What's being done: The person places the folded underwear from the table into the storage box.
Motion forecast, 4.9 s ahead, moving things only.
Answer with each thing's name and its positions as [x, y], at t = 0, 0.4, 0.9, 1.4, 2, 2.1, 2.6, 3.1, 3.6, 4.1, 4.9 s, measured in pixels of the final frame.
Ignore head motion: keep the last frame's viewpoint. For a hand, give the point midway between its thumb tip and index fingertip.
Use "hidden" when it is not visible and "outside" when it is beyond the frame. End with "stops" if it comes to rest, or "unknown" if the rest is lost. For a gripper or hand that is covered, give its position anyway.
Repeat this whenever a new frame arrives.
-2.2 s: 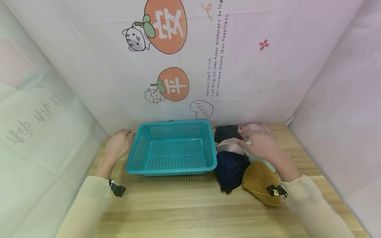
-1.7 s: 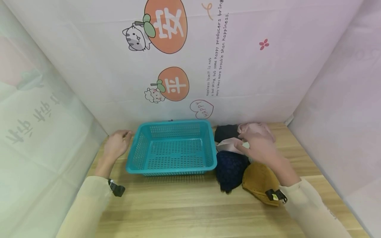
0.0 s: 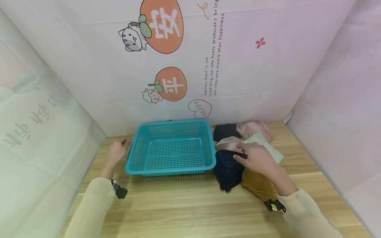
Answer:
navy blue lace bra: [229, 169] [229, 169] [229, 169] [229, 169] [229, 169] [229, 169] [227, 167] [225, 168] [224, 168] [228, 158] [233, 143]
right hand: [240, 152] [240, 153] [240, 155] [240, 157] [236, 164] [236, 164] [235, 167] [234, 170] [234, 173] [239, 162] [244, 148]

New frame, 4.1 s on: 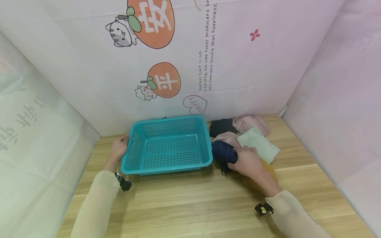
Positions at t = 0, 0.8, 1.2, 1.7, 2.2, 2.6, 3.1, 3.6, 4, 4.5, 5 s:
navy blue lace bra: [224, 154] [229, 139] [226, 135] [211, 132] [196, 135] [188, 140] [184, 148] [186, 152] stops
right hand: [236, 158] [240, 144] [236, 140] [222, 137] [207, 138] [198, 144] [194, 150] [194, 154] [196, 151] [202, 147] [210, 147]

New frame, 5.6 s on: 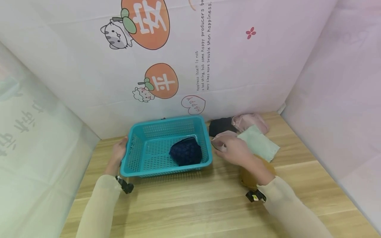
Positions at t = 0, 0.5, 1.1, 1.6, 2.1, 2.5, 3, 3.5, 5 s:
right hand: [218, 147] [227, 149] [236, 149] [244, 153] [252, 155] [259, 159] [262, 166] [264, 172] [263, 180]

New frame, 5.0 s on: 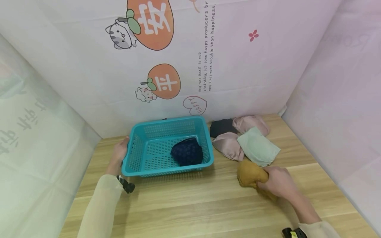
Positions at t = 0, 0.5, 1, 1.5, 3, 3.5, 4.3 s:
mustard yellow bra: [253, 175] [247, 165] [239, 153] [226, 145] [201, 132] [194, 130] [185, 129]
right hand: [264, 181] [258, 171] [250, 160] [235, 149] [212, 137] [206, 135] [195, 133]

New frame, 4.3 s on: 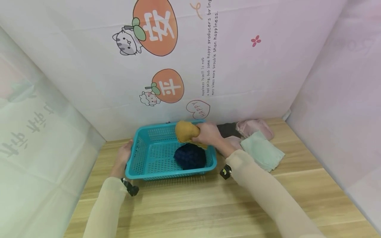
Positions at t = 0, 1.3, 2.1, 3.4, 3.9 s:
mustard yellow bra: [188, 132] [187, 139] [186, 143] stops
right hand: [198, 137] [196, 141] [196, 144] [209, 131] [220, 131]

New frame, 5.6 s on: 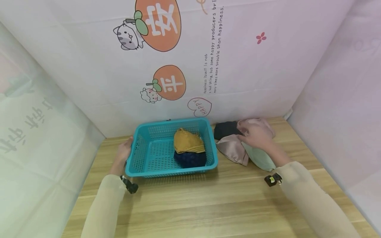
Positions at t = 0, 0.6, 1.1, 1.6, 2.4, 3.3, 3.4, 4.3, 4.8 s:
pale green bra: [260, 156] [260, 156] [260, 156] [260, 156] [260, 156] [258, 149] [259, 150] [255, 147] [254, 144]
right hand: [242, 132] [250, 135] [258, 135] [265, 137] [272, 148] [269, 153] [269, 154] [271, 153] [264, 142]

